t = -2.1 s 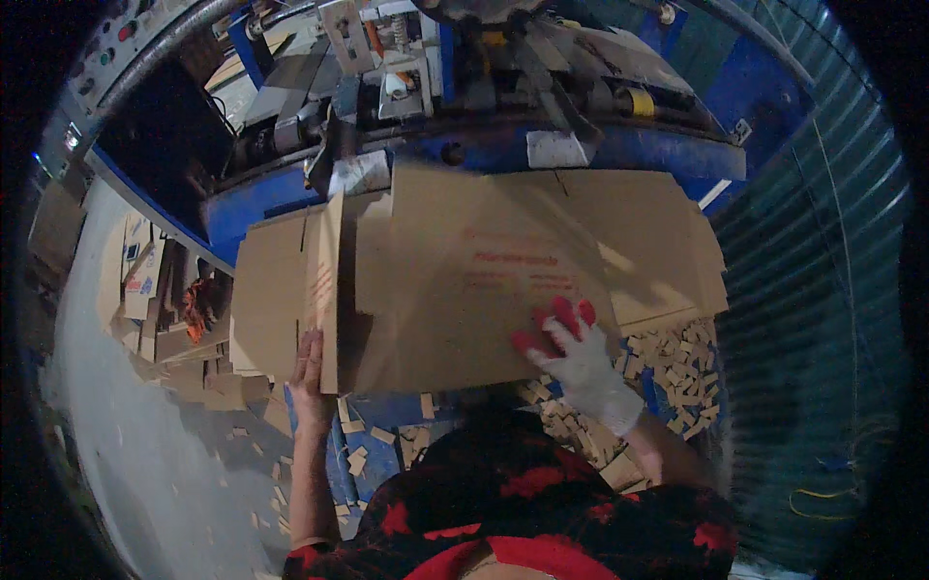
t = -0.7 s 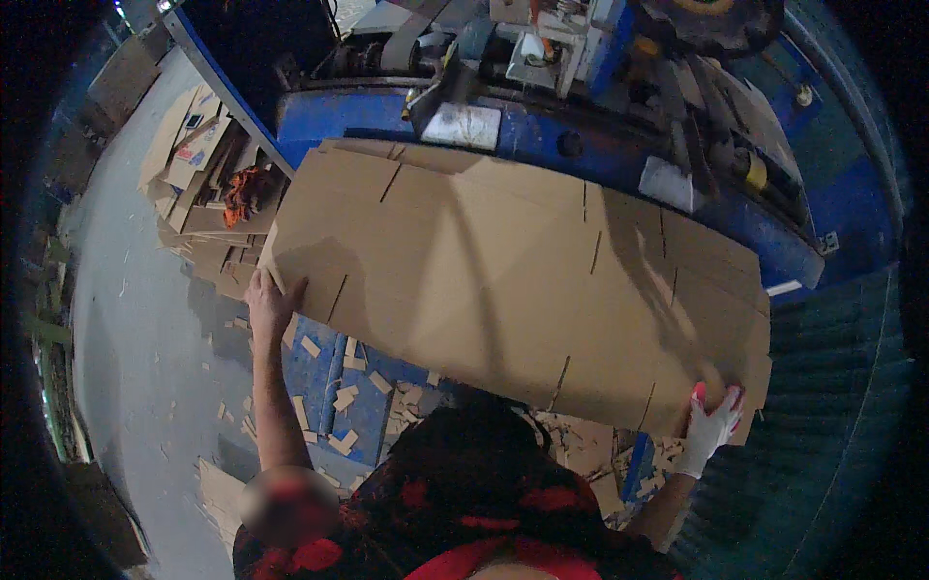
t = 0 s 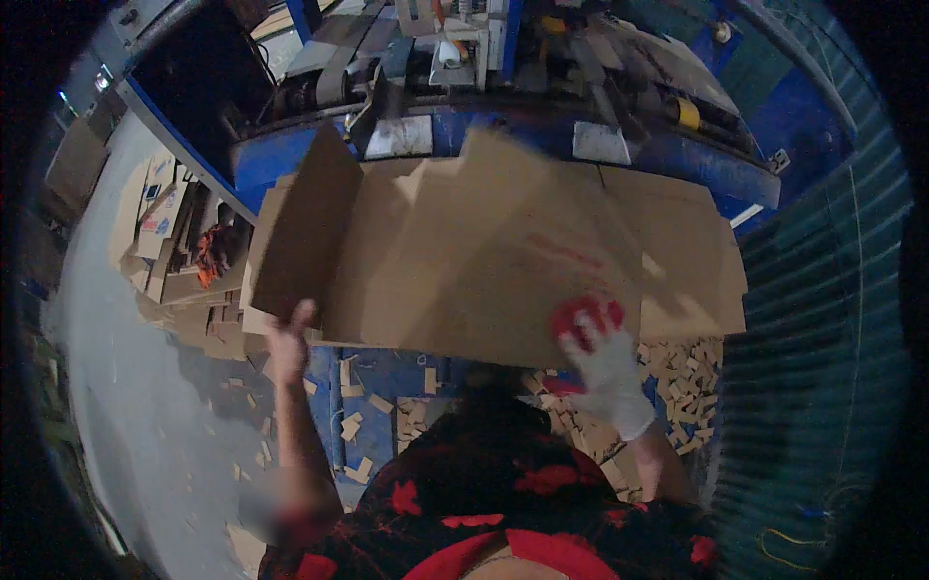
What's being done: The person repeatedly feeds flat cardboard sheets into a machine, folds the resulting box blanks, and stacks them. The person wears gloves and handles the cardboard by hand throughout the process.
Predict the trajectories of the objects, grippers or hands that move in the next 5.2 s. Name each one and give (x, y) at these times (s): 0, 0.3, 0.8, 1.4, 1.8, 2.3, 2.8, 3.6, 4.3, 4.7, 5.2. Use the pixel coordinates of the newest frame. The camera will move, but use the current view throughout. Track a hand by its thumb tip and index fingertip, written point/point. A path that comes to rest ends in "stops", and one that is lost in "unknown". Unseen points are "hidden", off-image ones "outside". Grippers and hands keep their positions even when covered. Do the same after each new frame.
brown cardboard box blank: (464, 261) (506, 225) (510, 89) hidden hidden hidden hidden hidden hidden hidden hidden
brown cardboard box blank: (682, 261) (682, 261) (682, 261) (537, 268) (528, 290) (500, 236) (499, 108) hidden hidden hidden hidden
brown cardboard box blank: hidden hidden hidden hidden hidden (306, 233) (306, 233) (493, 258) (532, 261) stops
left hand: (298, 302)/(274, 278) (372, 278)/(365, 229) (400, 126)/(389, 99) (267, 317)/(235, 301) (249, 305)/(223, 288) (371, 290)/(367, 244) (397, 143)/(404, 116) (280, 313)/(244, 305) (264, 285)/(247, 287) (264, 287)/(245, 285) (274, 266)/(273, 250)
right hand: (599, 360)/(603, 330) (596, 303)/(572, 278) (565, 128)/(553, 108) (672, 326)/(722, 310) (724, 368)/(738, 360) (575, 324)/(557, 296) (564, 165)/(546, 149) (692, 322)/(738, 314) (687, 324)/(712, 338) (681, 324)/(710, 342) (679, 311)/(706, 328)

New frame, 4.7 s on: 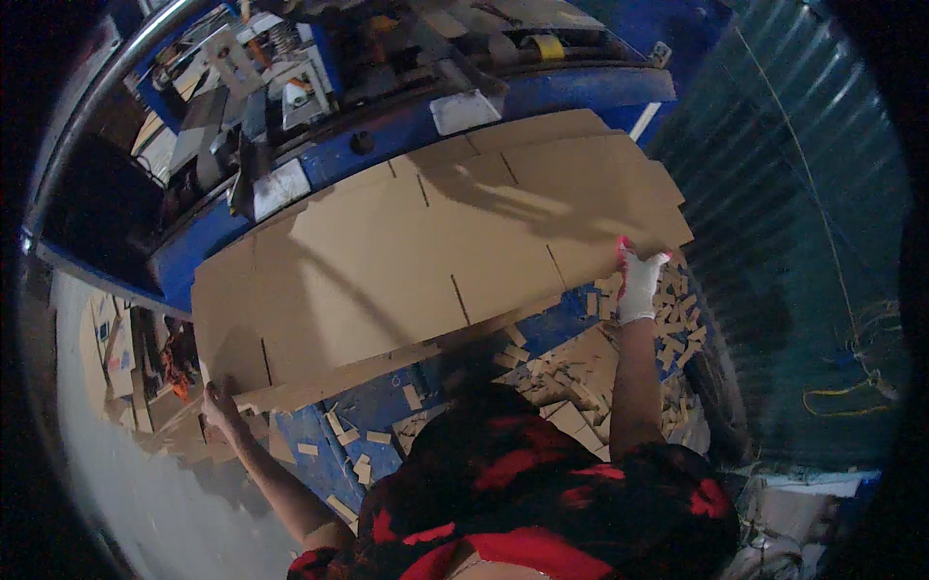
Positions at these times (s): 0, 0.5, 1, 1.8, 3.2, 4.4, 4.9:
brown cardboard box blank: (436, 254) (423, 253) (421, 273) (374, 181) hidden hidden hidden
brown cardboard box blank: hidden hidden hidden (419, 280) (410, 264) (372, 160) (269, 107)
left hand: (226, 380)/(210, 385) (219, 357)/(214, 344) (257, 406)/(246, 391) (299, 276)/(282, 234) (261, 360)/(226, 363) (279, 251)/(273, 216) (296, 172)/(294, 148)
right hand: (619, 248)/(658, 252) (609, 237)/(647, 240) (632, 260)/(665, 232) (499, 215)/(471, 198) (686, 258)/(693, 246) (440, 208)/(424, 196) (423, 112)/(408, 92)

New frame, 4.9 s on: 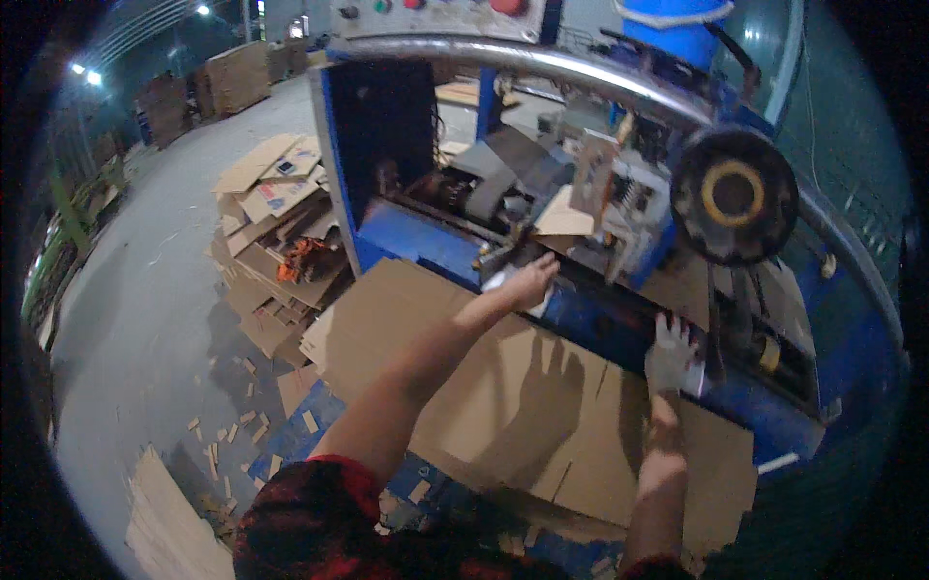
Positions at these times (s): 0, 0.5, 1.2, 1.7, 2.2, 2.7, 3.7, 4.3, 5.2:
brown cardboard box blank: (537, 406) (537, 406) (537, 406) (537, 406) (537, 406) (537, 406) (537, 406) (537, 406) (557, 407)
left hand: (541, 286)/(556, 268) (399, 54)/(390, 30) (376, 22)/(372, 12) (408, 188)/(418, 166) (415, 359)/(403, 335) (413, 357)/(404, 337) (339, 317)/(329, 309) (331, 309)/(327, 305) (299, 299)/(294, 285)
right hand: (659, 341)/(664, 315) (586, 492)/(618, 463) (596, 483)/(624, 460) (600, 476)/(627, 457) (611, 473)/(632, 453) (606, 476)/(629, 455) (600, 485)/(625, 467) (600, 485)/(630, 466) (706, 519)/(727, 519)

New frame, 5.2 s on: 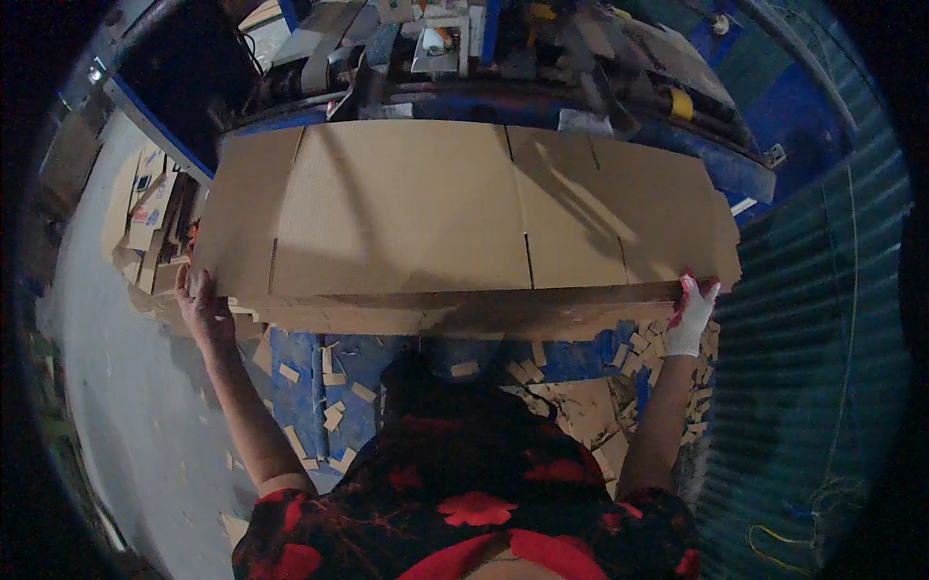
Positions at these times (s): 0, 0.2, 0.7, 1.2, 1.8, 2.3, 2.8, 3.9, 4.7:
brown cardboard box blank: (464, 210) (480, 211) (475, 237) (475, 155) (408, 43) hidden hidden hidden hidden
brown cardboard box blank: hidden hidden hidden (457, 264) (457, 264) (439, 225) (467, 235) (461, 39) hidden
brown cardboard box blank: hidden hidden hidden hidden hidden hidden hidden (449, 219) (491, 250)
left hand: (198, 271)/(190, 264) (224, 258)/(232, 243) (233, 303)/(220, 282) (354, 209)/(365, 173) (390, 109)/(384, 78) (246, 297)/(226, 288) (227, 290)/(202, 277) (400, 100)/(397, 68) (254, 295)/(226, 282)
right hand: (688, 276)/(710, 272) (686, 273)/(709, 273) (688, 311)/(694, 299) (595, 233)/(572, 196) (572, 110)/(577, 86) (618, 279)/(640, 254) (692, 322)/(720, 319) (563, 105)/(563, 78) (686, 335)/(706, 338)

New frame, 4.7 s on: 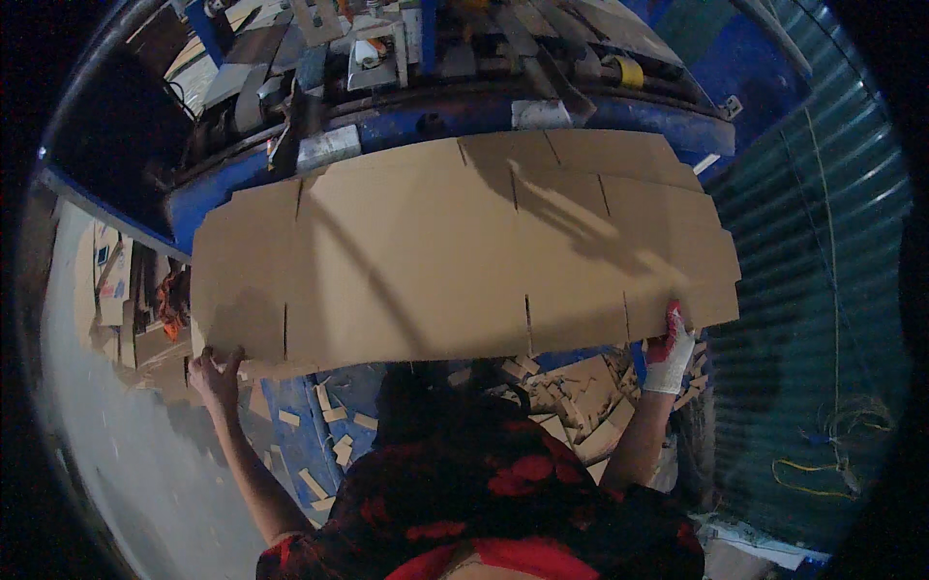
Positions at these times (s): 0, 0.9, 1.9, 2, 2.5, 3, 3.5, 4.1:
brown cardboard box blank: (464, 261) (413, 223) (402, 58) (395, 48) hidden hidden hidden hidden
brown cardboard box blank: hidden (414, 243) (414, 243) (414, 243) (426, 260) (456, 267) (435, 177) (405, 54)
left hand: (237, 355)/(206, 348) (276, 311)/(235, 279) (347, 136)/(344, 100) (348, 130)/(346, 92) (229, 352)/(204, 339) (228, 365)/(192, 337) (316, 255)/(323, 217) (350, 112)/(340, 79)
right hand: (675, 306)/(695, 303) (587, 269)/(566, 248) (508, 102)/(498, 82) (503, 93)/(494, 72) (589, 264)/(604, 232) (689, 311)/(708, 300) (544, 242)/(521, 221) (515, 92)/(507, 75)

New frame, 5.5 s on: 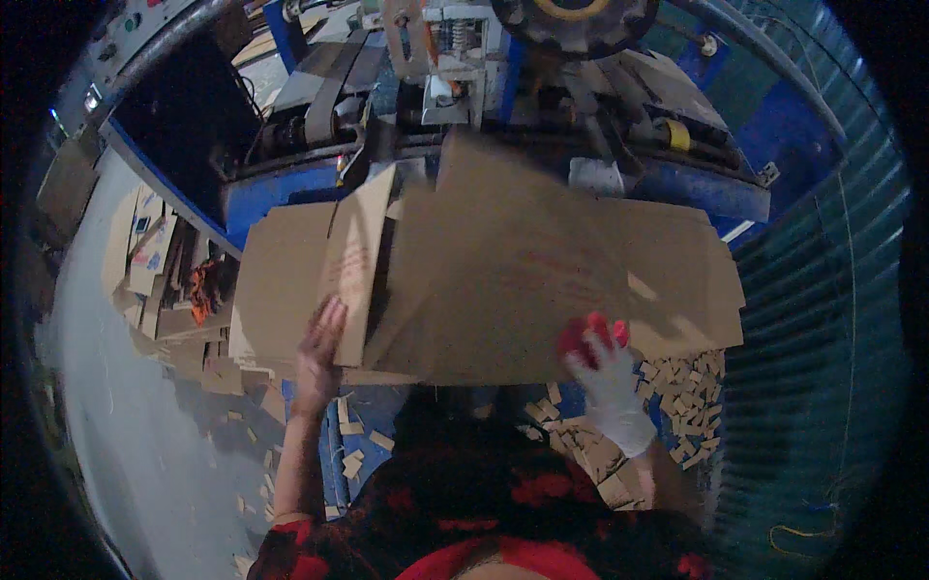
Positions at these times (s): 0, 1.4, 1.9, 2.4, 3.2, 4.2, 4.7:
brown cardboard box blank: (479, 275) (407, 80) hidden hidden hidden hidden hidden
brown cardboard box blank: (675, 275) (675, 275) (461, 291) (454, 295) (476, 247) (424, 63) hidden
brown cardboard box blank: hidden hidden hidden hidden (468, 324) (468, 324) (449, 308)
left hand: (330, 352)/(344, 306) (416, 151)/(410, 117) (284, 346)/(254, 334) (288, 343)/(254, 338) (379, 296)/(381, 258) (411, 167)/(417, 137) (287, 352)/(252, 333)
right hand: (589, 376)/(575, 351) (573, 147)/(568, 126) (658, 327)/(682, 300) (698, 335)/(715, 332) (611, 308)/(597, 286) (609, 156)/(605, 134) (705, 326)/(707, 332)

